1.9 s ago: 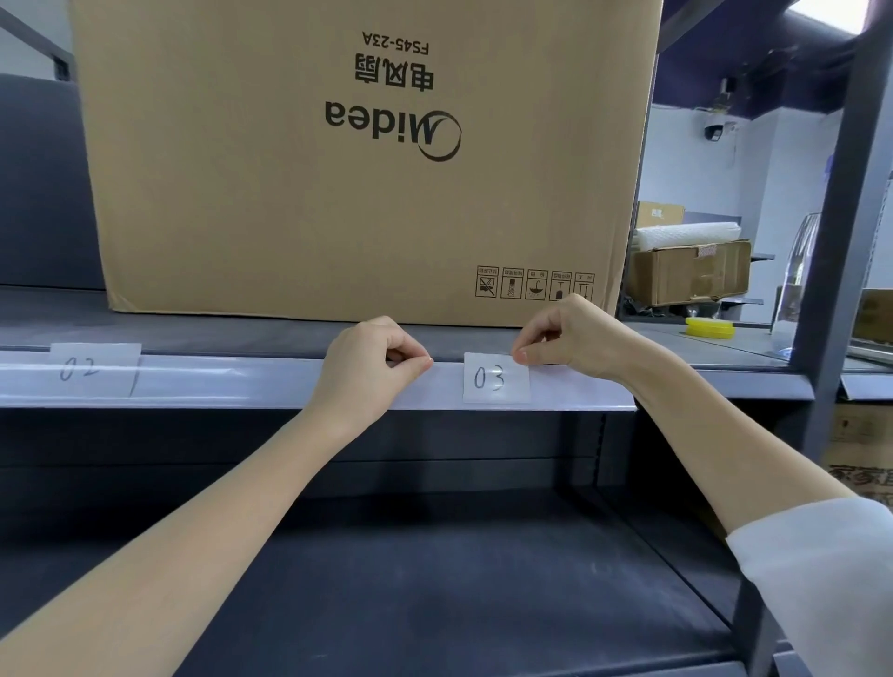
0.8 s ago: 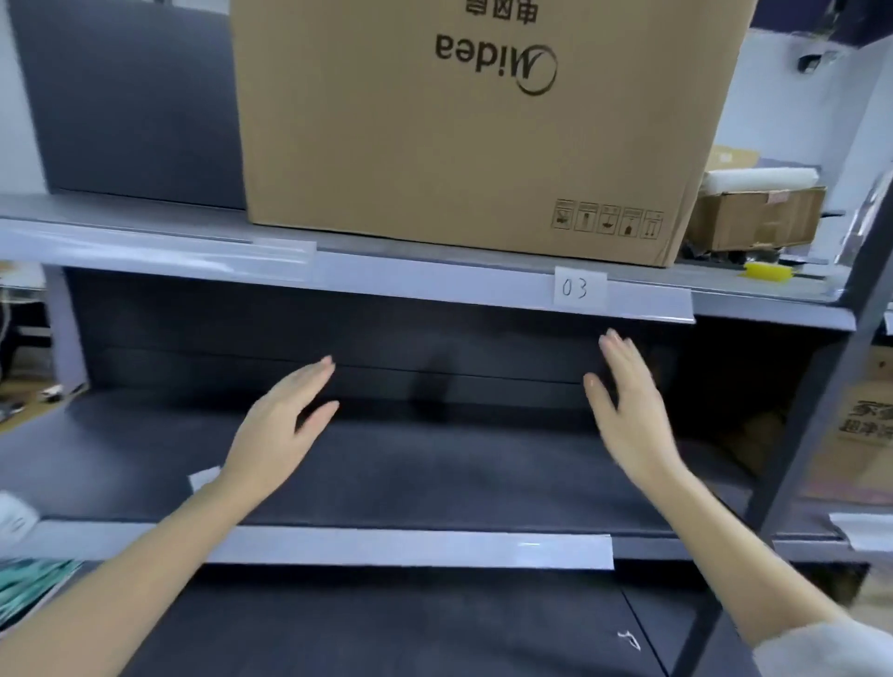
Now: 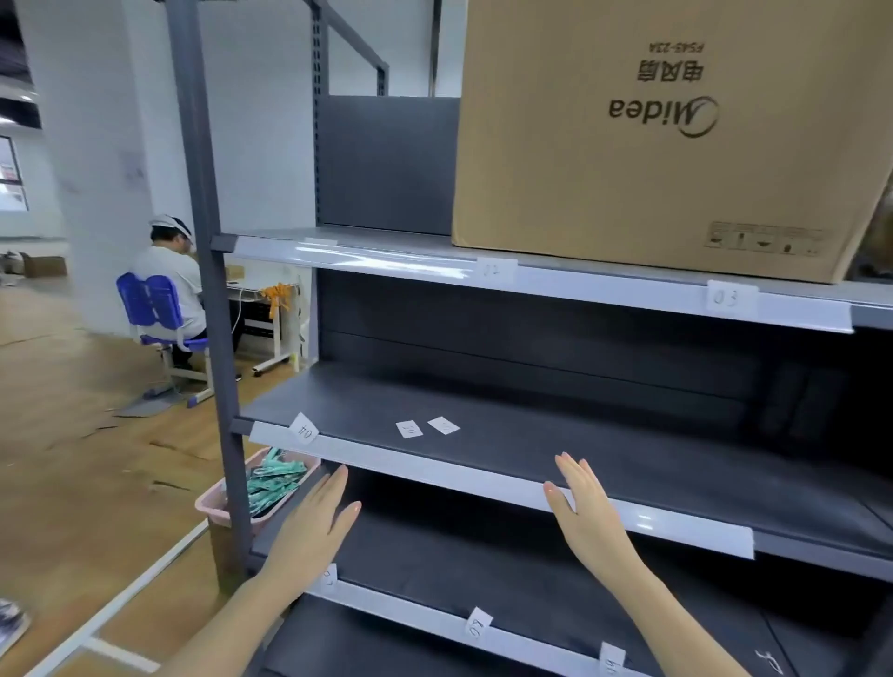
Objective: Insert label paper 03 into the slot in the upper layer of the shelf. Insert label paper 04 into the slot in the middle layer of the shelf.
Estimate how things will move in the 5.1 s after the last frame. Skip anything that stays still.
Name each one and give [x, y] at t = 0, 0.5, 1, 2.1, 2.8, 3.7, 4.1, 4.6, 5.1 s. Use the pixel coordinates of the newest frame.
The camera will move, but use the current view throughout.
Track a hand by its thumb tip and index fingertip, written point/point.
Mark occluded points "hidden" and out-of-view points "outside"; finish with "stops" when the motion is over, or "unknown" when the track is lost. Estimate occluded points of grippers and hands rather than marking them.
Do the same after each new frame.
white paper label 04: [303, 430] [303, 430] [303, 430] [309, 429] [329, 434] [312, 435] stops
left hand: [356, 496]/[345, 457] [270, 467]/[269, 437] [270, 417]/[267, 414] [276, 463]/[283, 444] [287, 414]/[292, 439] [291, 434]/[286, 440] [290, 432]/[286, 440] [290, 436]/[285, 442] [307, 428]/[303, 433]
right hand: [546, 480]/[554, 446] [404, 433]/[415, 413] [342, 397]/[338, 395] [312, 407]/[308, 416] [339, 419]/[340, 420] [323, 419]/[322, 427] [331, 419]/[325, 426] [335, 425]/[327, 431] [367, 426]/[363, 434]

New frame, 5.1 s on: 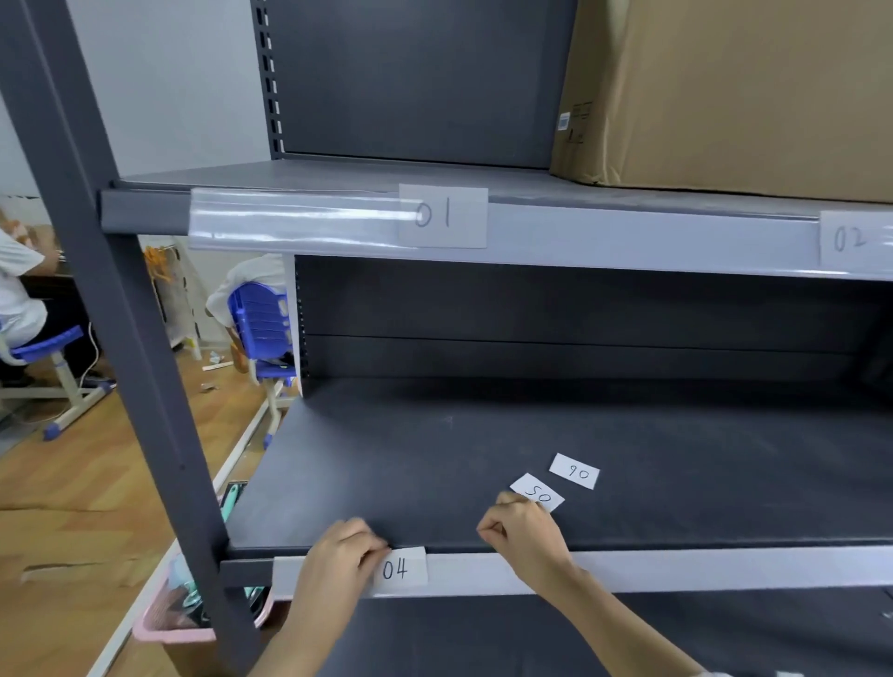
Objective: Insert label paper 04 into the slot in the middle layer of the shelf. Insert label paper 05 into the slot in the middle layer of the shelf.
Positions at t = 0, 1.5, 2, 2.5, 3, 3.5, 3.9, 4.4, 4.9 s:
white paper label 05: [537, 493] [537, 496] [542, 499] [561, 492] [706, 510] [703, 526] [693, 547] [696, 561] [678, 567]
left hand: [387, 548]/[381, 559] [518, 574]/[502, 577] [531, 572]/[523, 581] [532, 565]/[519, 577] [629, 555]/[614, 558] [649, 596]/[662, 585] [631, 546]/[638, 550] stops
right hand: [497, 521]/[491, 534] [534, 481]/[523, 473] [538, 493]/[529, 479] [561, 472]/[556, 467] [708, 496]/[723, 502] [702, 514]/[719, 521] [691, 531]/[710, 540] [692, 536]/[712, 549] [695, 538]/[688, 549]

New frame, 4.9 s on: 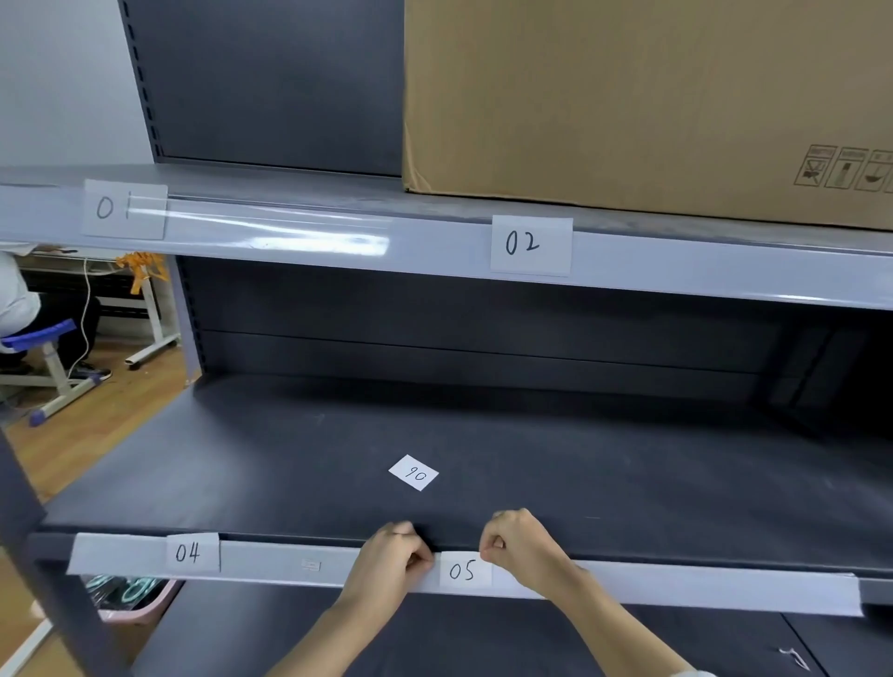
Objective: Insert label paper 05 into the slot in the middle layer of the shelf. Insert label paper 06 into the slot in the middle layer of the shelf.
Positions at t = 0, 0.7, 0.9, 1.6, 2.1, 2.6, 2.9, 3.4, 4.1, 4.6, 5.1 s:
white paper label 06: [413, 472] [413, 472] [413, 472] [410, 472] [506, 481] [688, 545] [849, 601] [832, 545] [833, 516] [833, 530] [813, 536]
left hand: [431, 547]/[438, 551] [418, 568]/[404, 587] [410, 565]/[395, 578] [411, 572]/[391, 556] [431, 530]/[424, 556] [537, 553]/[519, 565] [663, 648]/[678, 631] [708, 569]/[711, 571] [701, 548]/[717, 545] [731, 589]/[749, 573] [751, 603]/[765, 589]
right hand: [495, 543]/[489, 554] [456, 506]/[455, 517] [432, 486]/[446, 495] [433, 471]/[439, 478] [527, 489]/[522, 496] [711, 561]/[711, 578] [878, 614]/[870, 622] [855, 557]/[857, 559] [842, 520]/[841, 524] [839, 517]/[802, 500] [822, 526]/[786, 506]

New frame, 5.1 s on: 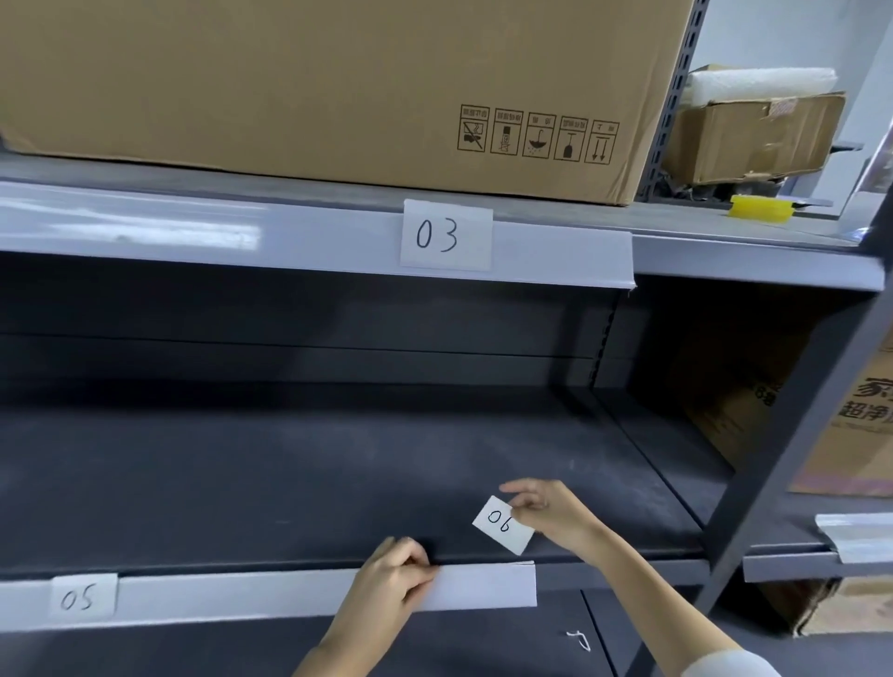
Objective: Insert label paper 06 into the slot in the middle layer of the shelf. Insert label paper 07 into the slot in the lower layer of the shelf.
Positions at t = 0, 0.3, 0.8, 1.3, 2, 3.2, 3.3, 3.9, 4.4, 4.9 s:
white paper label 06: [504, 525] [479, 541] [468, 557] [467, 569] [465, 581] stops
left hand: [433, 603]/[440, 587] [426, 606]/[434, 595] [429, 622]/[443, 603] [416, 597]/[430, 588] [418, 605]/[424, 598] [420, 584]/[428, 581] [412, 587]/[419, 580] outside/[277, 611] outside outside
right hand: [518, 513]/[497, 494] [489, 531]/[476, 526] [470, 541]/[459, 542] [474, 544]/[467, 544] [485, 555]/[477, 566] [490, 560]/[482, 585] [480, 554]/[468, 565] [446, 626]/[446, 579] outside outside

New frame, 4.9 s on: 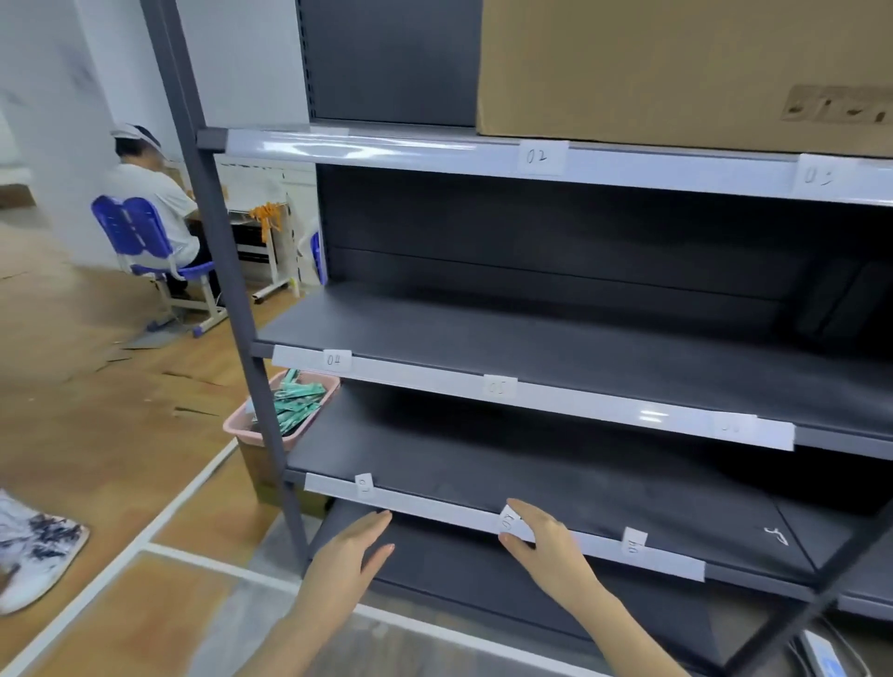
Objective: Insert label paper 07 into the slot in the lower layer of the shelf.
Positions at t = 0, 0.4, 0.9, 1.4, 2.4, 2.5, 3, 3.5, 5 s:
left hand: [390, 537]/[389, 499] [355, 490]/[359, 462] [347, 485]/[346, 456] [353, 486]/[357, 491] [339, 481]/[345, 483] [338, 481]/[344, 483] [338, 484]/[340, 486] [332, 481]/[334, 486] [334, 484]/[332, 488]
right hand: [501, 528]/[506, 492] [445, 482]/[453, 457] [377, 429]/[401, 435] [383, 477]/[377, 485] [372, 481]/[373, 485] [372, 481]/[371, 486] [365, 475]/[362, 480] [356, 474]/[353, 479] [403, 472]/[408, 476]

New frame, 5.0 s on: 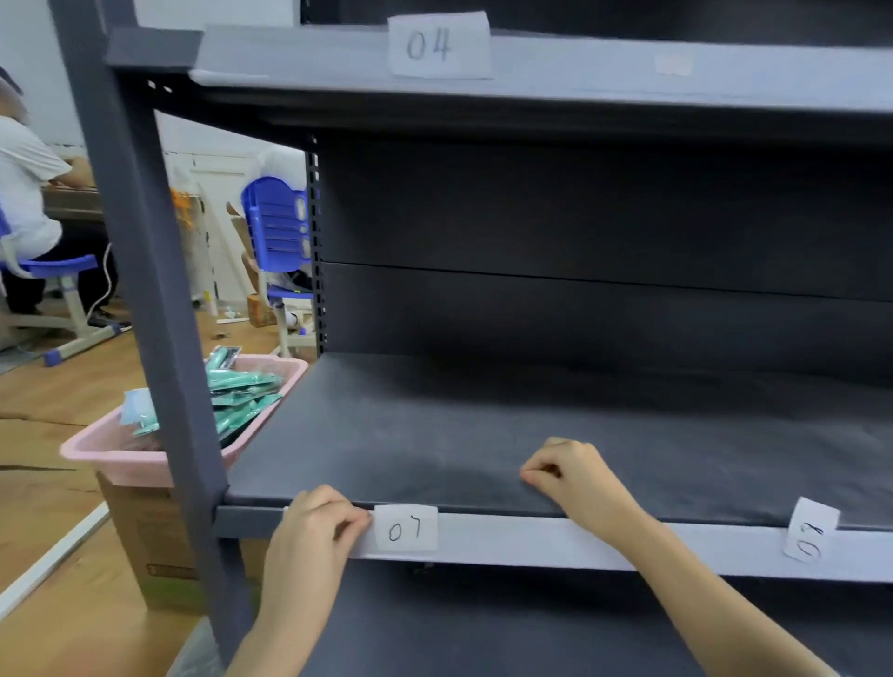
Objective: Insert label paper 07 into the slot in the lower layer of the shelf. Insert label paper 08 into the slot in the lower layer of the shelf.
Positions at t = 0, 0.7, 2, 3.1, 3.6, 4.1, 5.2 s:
white paper label 08: [811, 532] [811, 532] [821, 539] [762, 538] [749, 548] [743, 549] [735, 546]
left hand: [362, 526]/[361, 535] [678, 562]/[695, 542] [667, 544]/[693, 537] [686, 520]/[688, 523] [685, 520]/[688, 521] [683, 519]/[688, 521] [670, 527]/[684, 541]
right hand: [533, 467]/[543, 476] [769, 487]/[766, 496] [801, 493]/[788, 504] [760, 513]/[781, 532] [759, 516]/[751, 528] [762, 520]/[751, 531] [853, 521]/[842, 532]

